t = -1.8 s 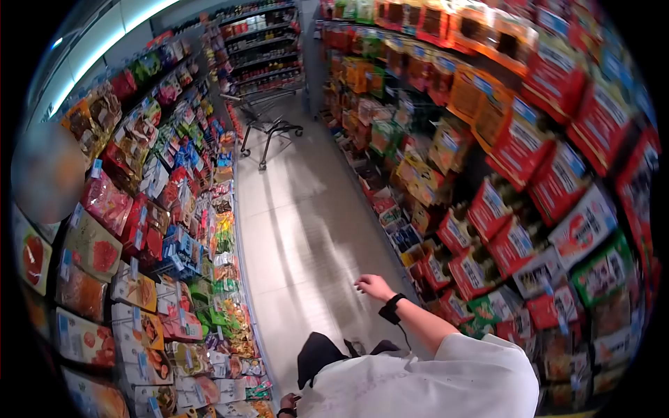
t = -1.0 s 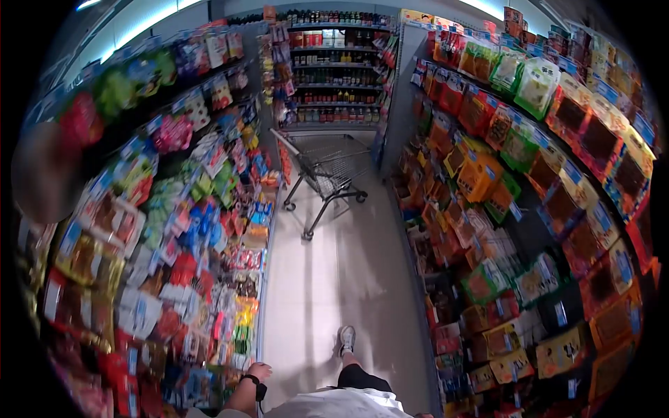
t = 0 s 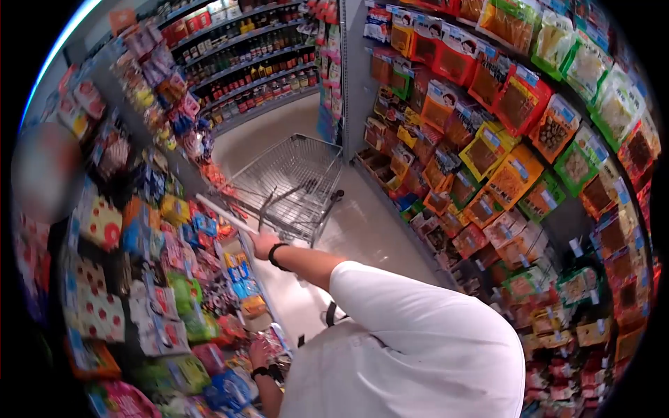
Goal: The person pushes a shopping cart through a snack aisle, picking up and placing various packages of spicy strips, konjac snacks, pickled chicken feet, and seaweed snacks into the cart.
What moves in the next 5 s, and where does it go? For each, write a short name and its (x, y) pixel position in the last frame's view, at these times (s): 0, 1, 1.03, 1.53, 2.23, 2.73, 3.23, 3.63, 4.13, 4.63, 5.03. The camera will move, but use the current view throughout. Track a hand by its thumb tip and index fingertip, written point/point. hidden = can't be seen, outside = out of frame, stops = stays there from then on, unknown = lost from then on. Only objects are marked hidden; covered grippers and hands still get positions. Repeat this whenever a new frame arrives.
metal shopping cart: (282, 190) (322, 210) (322, 210) (324, 194) (306, 175) (304, 154) (309, 143) (301, 151) (308, 155) (310, 153) (315, 169)
left hand: (261, 338)/(263, 337) (266, 248)/(259, 247) (272, 251)/(267, 251) (288, 240)/(286, 245) (259, 211)/(251, 209) (271, 180)/(267, 174) (286, 158)/(287, 159) (266, 138)/(268, 142) (245, 130)/(248, 133) (248, 127)/(248, 131) (264, 131)/(267, 130)
right hand: (259, 249)/(253, 234) (386, 244)/(388, 231) (390, 242)/(392, 230) (401, 204)/(401, 199) (365, 178)/(369, 172) (365, 149)/(369, 143) (334, 138)/(333, 130) (340, 128)/(338, 120) (316, 145)/(318, 141) (318, 153)/(322, 146) (322, 181)/(326, 174)

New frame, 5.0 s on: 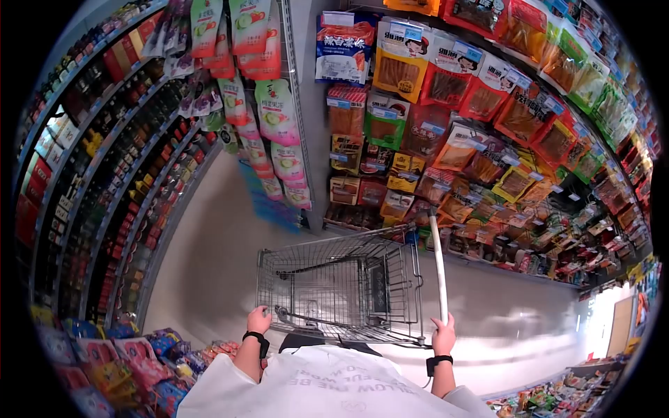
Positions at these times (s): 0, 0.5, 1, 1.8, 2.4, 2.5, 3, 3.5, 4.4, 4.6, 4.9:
metal shopping cart: (340, 287) (368, 292) (376, 281) (383, 257) (406, 266) stops
red-and-white checkered spicy strip packet: (346, 113) (346, 113) (346, 113) (346, 113) (343, 123) (345, 124) (344, 164) (378, 287) (371, 307) (372, 307) (361, 310)
left hand: (269, 311)/(265, 304) (289, 310)/(292, 302) (310, 287)/(314, 277) (324, 235)/(326, 236) (310, 189)/(314, 188) (316, 187)/(321, 187) (338, 164)/(338, 160) (381, 267)/(384, 262) (381, 287)/(383, 280) (384, 282)/(386, 282) (380, 278)/(381, 282)
right hand: (440, 328)/(434, 318) (449, 344)/(460, 337) (460, 323)/(471, 320) (367, 154)/(369, 150) (355, 119)/(357, 119) (359, 117)/(361, 114) (366, 152)/(364, 153) (406, 280)/(413, 274) (401, 305)/(404, 306) stops

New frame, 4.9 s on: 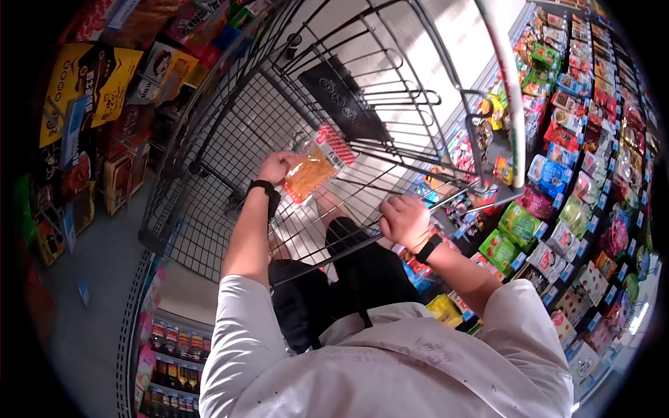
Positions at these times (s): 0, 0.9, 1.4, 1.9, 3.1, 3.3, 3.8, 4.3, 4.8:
red-and-white checkered spicy strip packet: (316, 165) (320, 115) (320, 115) (320, 115) (320, 115) hidden hidden hidden hidden
red-and-white checkered spicy strip packet: hidden hidden hidden (96, 394) (307, 157) (324, 138) (330, 121) (375, 95) (375, 95)
left hand: (291, 158)/(297, 155) (193, 324)/(186, 309) (166, 394)/(160, 388) outside/(124, 415) (298, 170)/(291, 157) (311, 145)/(307, 137) (315, 114)/(305, 107) (181, 240)/(173, 221) (115, 380)/(104, 374)
right hand: (385, 213)/(389, 210) (336, 203)/(334, 195) unknown

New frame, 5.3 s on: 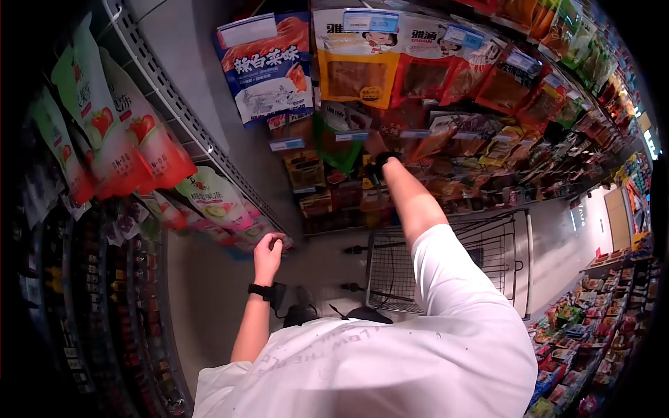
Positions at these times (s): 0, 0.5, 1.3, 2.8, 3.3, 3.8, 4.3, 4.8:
green spicy strip packet: (343, 141) (375, 223) (415, 254) (460, 274) (458, 281) stops
left hand: (279, 238)/(283, 233) (359, 231)/(350, 218) (407, 256)/(408, 245) (466, 263)/(467, 257) (431, 219)/(433, 221) (372, 138)/(371, 135) (386, 126)/(381, 122) (384, 122)/(381, 117)
right hand: (356, 130)/(357, 128) (395, 204)/(387, 203) (418, 266)/(415, 263) (457, 271)/(458, 278) (408, 269)/(416, 263) (410, 223)/(408, 225) (415, 220)/(409, 223) (430, 229)/(424, 230)

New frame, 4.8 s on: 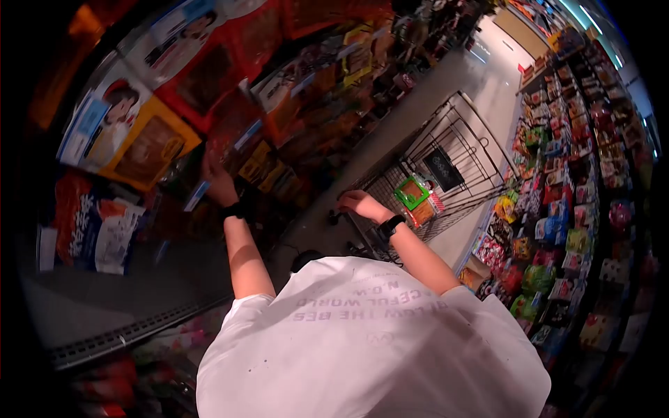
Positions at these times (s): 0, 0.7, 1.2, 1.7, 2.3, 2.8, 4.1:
red-edged clear spicy strip packet: (235, 127) (374, 175) (417, 185) (403, 169) stops
red-edged clear spicy strip packet: hidden hidden hidden hidden (219, 131) (240, 127) (381, 184)
left hand: (213, 151)/(209, 146) (344, 162)/(350, 161) (392, 199)/(383, 193) (384, 230)/(379, 228) (340, 203)/(341, 201) (224, 145)/(210, 142) (359, 181)/(360, 177)
right hand: (343, 197)/(338, 201) (381, 198)/(374, 187) (412, 193)/(410, 192) (398, 175)/(399, 177) (382, 175)/(377, 172) (276, 167)/(270, 170) (391, 201)/(387, 202)

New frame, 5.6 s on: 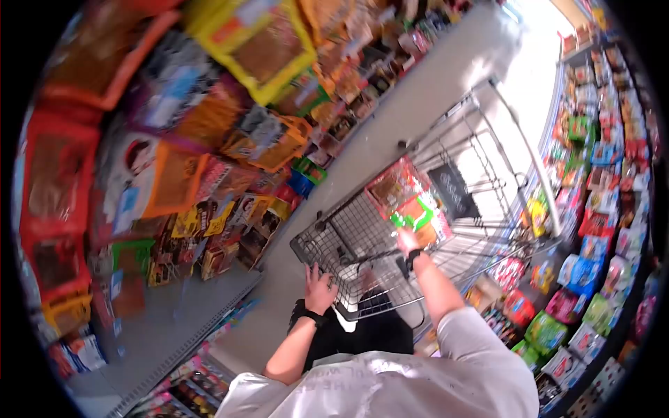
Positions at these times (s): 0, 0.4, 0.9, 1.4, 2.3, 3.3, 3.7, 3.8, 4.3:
orange-and-white snack packet: (159, 178) (159, 178) (159, 183) (130, 226) (379, 276) (404, 240) (396, 244) stops
left hand: (332, 282)/(330, 274) (227, 245)/(227, 236) (158, 212)/(164, 205) (125, 245)/(127, 236) (351, 273)/(348, 264) (385, 238)/(380, 231) (307, 256)/(308, 247) (244, 262)/(242, 251) (144, 216)/(141, 203)
right hand: (397, 224)/(398, 225) (355, 264)/(350, 258) (305, 287)/(301, 281) (293, 288)/(289, 284) (390, 276)/(385, 264) (420, 274)/(423, 274) (417, 276)/(421, 274) (408, 273)/(412, 270) (192, 256)/(190, 237)

